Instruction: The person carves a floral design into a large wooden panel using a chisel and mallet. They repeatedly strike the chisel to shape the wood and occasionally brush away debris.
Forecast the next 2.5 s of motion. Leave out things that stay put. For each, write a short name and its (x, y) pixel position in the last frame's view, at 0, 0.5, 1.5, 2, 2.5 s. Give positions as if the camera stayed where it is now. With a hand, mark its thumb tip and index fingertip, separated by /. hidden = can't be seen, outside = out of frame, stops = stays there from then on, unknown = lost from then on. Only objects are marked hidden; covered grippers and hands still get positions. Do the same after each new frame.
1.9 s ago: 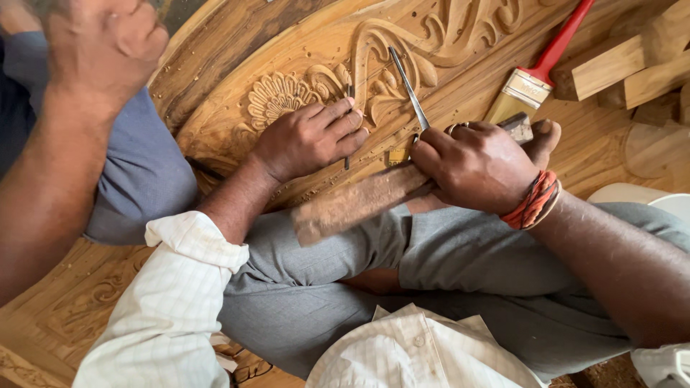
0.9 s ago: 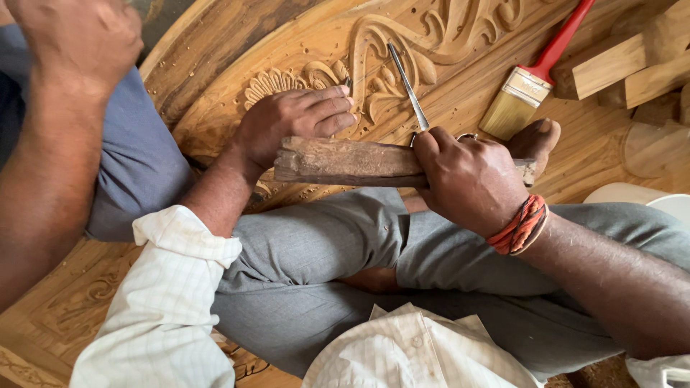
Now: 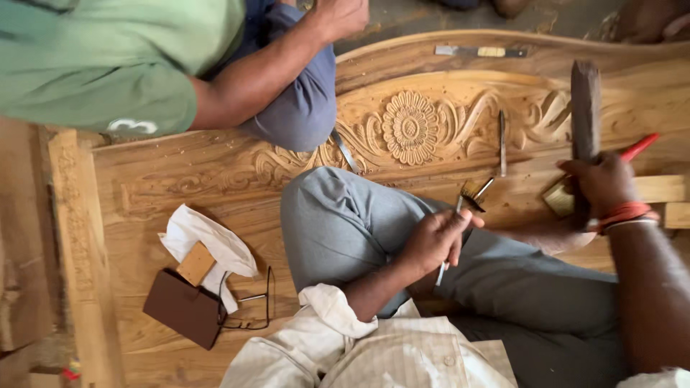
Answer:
dark wooden stick mallet: (585, 145) (560, 153) (564, 150) (567, 154) (578, 148)
thin dark metal carving chisel: (451, 239) (464, 245) (463, 115) (470, 81) (473, 92)
left hand: (465, 212)/(479, 228) (464, 229)/(478, 220) (467, 116)/(467, 109) (469, 81)/(473, 68) (475, 87)/(464, 92)
right hand: (561, 163)/(575, 171) (533, 170)/(576, 160) (534, 168)/(602, 137) (540, 168)/(600, 140) (556, 160)/(580, 147)

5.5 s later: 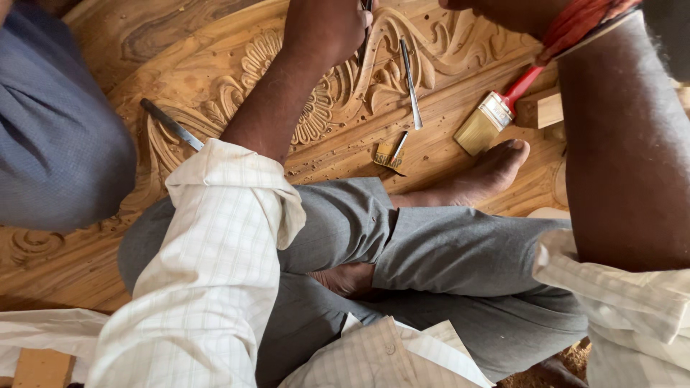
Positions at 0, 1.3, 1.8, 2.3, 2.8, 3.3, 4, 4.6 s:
dark wooden stick mallet: hidden hidden (472, 5) (472, 9) (472, 14) (528, 90) (516, 91) (491, 96)
thin dark metal carving chisel: (365, 27) (367, 33) (365, 33) (363, 39) (368, 37) (340, 19) (312, 20) (333, 106)
left hand: (354, 13)/(351, 8) (360, 19)/(360, 6) (362, 20)/(365, 5) (366, 25)/(370, 16) (370, 29)/(369, 22) (342, 8)/(334, 8) (322, 23)/(317, 17) (338, 97)/(332, 76)

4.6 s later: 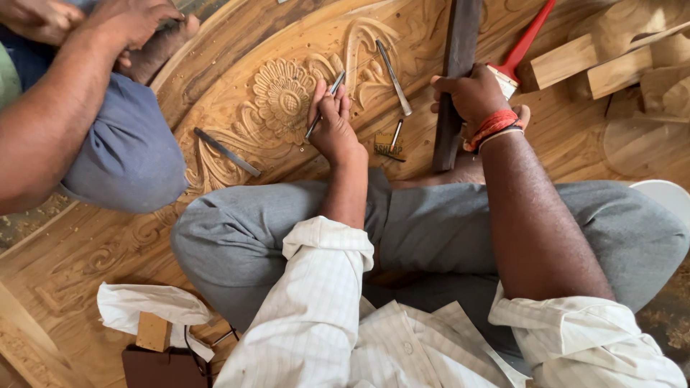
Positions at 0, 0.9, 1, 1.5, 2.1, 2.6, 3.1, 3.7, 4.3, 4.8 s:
dark wooden stick mallet: (457, 73) (450, 77) (447, 77) (449, 76) (457, 51) (372, 154) (372, 153) (376, 153) (386, 143) (378, 145)
thin dark metal carving chisel: (325, 105) (320, 98) (311, 96) (296, 77) (339, 103) (345, 89) (344, 94) (342, 90) (339, 93) (338, 97)
left hand: (325, 96)/(321, 81) (320, 90)/(314, 75) (315, 85)/(303, 72) (311, 71)/(300, 71) (340, 98)/(357, 84) (347, 92)/(351, 77) (345, 92)/(350, 78) (341, 89)/(347, 75) (341, 93)/(347, 80) (338, 95)/(348, 85)
right hand: (436, 76)/(445, 82) (430, 79)/(441, 81) (428, 80)/(442, 82) (429, 82)/(441, 80) (437, 52)/(444, 55) (390, 148)/(386, 118) (396, 138)/(390, 115) (400, 136)/(392, 113) (406, 136)/(402, 108) (407, 136)/(399, 111)

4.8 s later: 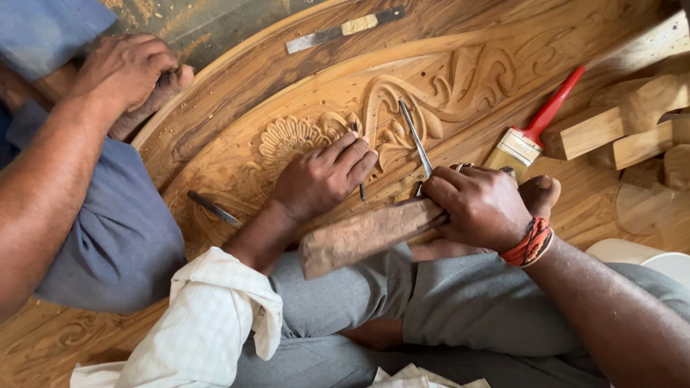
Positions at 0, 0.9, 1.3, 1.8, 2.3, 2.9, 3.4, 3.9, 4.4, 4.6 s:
dark wooden stick mallet: (405, 221) (399, 204) (392, 216) (397, 202) (394, 257) (404, 246) (404, 245) (432, 215) (434, 211) (434, 203)
thin dark metal carving chisel: (358, 161) (355, 142) (352, 154) (359, 140) (366, 173) (370, 168) stops
left hand: (359, 159)/(370, 148) (353, 155)/(368, 146) (351, 159)/(367, 147) (356, 162)/(366, 142) (369, 162)/(380, 150) (373, 169)/(382, 155) stops
right hand: (438, 213)/(431, 187) (431, 216)/(430, 192) (429, 218)/(430, 194) (425, 219)/(428, 192) (423, 241)/(414, 223) (430, 236)/(426, 219) (431, 230)/(423, 213) (433, 231)/(454, 182) (452, 202)/(448, 183) (456, 196)/(453, 182)

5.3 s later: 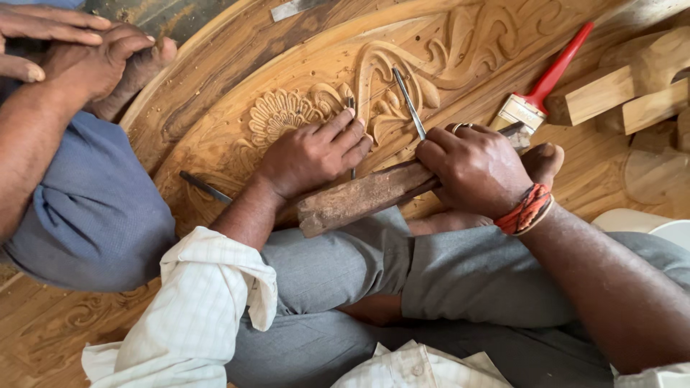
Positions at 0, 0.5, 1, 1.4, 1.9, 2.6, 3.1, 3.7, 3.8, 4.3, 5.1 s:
dark wooden stick mallet: (410, 180) (406, 178) (401, 221) (407, 213) (403, 213) (453, 177) (441, 181) (445, 173) (438, 176) (442, 170) (442, 167)
thin dark metal carving chisel: (351, 138) (348, 132) (353, 155) (362, 152) (329, 146) (336, 227) (342, 235) (347, 221) (341, 210) (340, 174) (342, 168)
left hand: (348, 143)/(366, 135) (339, 136)/(361, 133) (355, 145)/(369, 134) (362, 151)/(375, 139) (330, 135)/(344, 110) (352, 248)/(361, 240) (354, 249)/(358, 244) (355, 245)/(352, 243) (349, 229)/(347, 223) (343, 181)/(348, 167) (341, 172)/(349, 160)
right hand: (422, 195)/(432, 161) (434, 179)/(429, 163) (413, 204)/(423, 183) (424, 195)/(424, 182) (412, 222)/(419, 177) (431, 175)/(430, 185) (419, 181)/(418, 187) (414, 177)/(413, 186) (415, 177)/(413, 186) (410, 176)/(412, 177) (411, 174)/(413, 177)

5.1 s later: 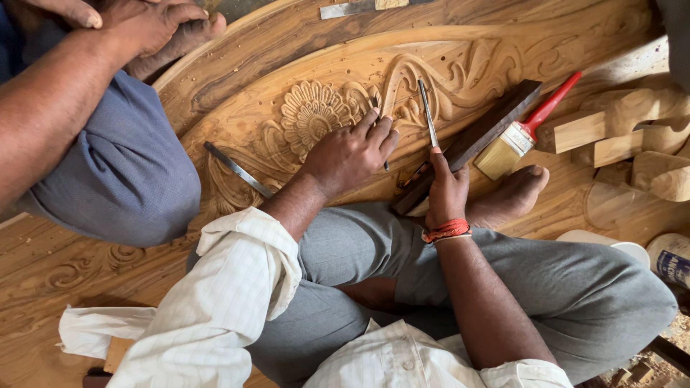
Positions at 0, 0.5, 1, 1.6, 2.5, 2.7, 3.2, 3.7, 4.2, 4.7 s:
dark wooden stick mallet: (467, 147) (446, 165) (426, 142) (425, 143) (429, 141) (428, 141) (426, 146) (468, 149) (449, 183) (447, 178)
thin dark metal carving chisel: (381, 133) (383, 133) (384, 131) (386, 131) (383, 120) (386, 118) (384, 108) (343, 59) (387, 135) (392, 130)
left hand: (379, 136)/(388, 126) (381, 139)/(386, 126) (383, 140)/(386, 125) (386, 138)/(390, 120) (387, 131)/(390, 109) (387, 124)/(386, 112) (386, 114)/(384, 115) (352, 66)/(364, 52) (385, 137)/(389, 128) (388, 137)/(396, 124)
right hand: (437, 150)/(437, 154) (404, 190)/(420, 179) (387, 177)/(403, 164) (390, 176)/(406, 163) (412, 172)/(407, 169) (419, 171)/(411, 169) (415, 168)/(407, 176) (450, 172)/(434, 183) (428, 200)/(417, 206) (421, 203)/(413, 204)

